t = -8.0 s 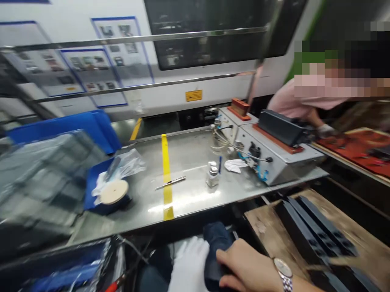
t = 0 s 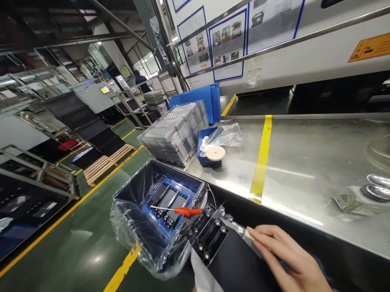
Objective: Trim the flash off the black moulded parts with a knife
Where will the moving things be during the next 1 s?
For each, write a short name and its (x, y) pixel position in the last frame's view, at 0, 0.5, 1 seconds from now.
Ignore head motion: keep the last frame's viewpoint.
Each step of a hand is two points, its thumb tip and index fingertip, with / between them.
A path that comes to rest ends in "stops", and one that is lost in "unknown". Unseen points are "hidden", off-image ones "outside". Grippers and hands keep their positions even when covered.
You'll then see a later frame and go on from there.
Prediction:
small trimming knife with pale handle: (245, 234) (243, 231) (254, 229)
right hand: (259, 243)/(248, 234) (258, 239)/(246, 232) (268, 236)/(255, 229)

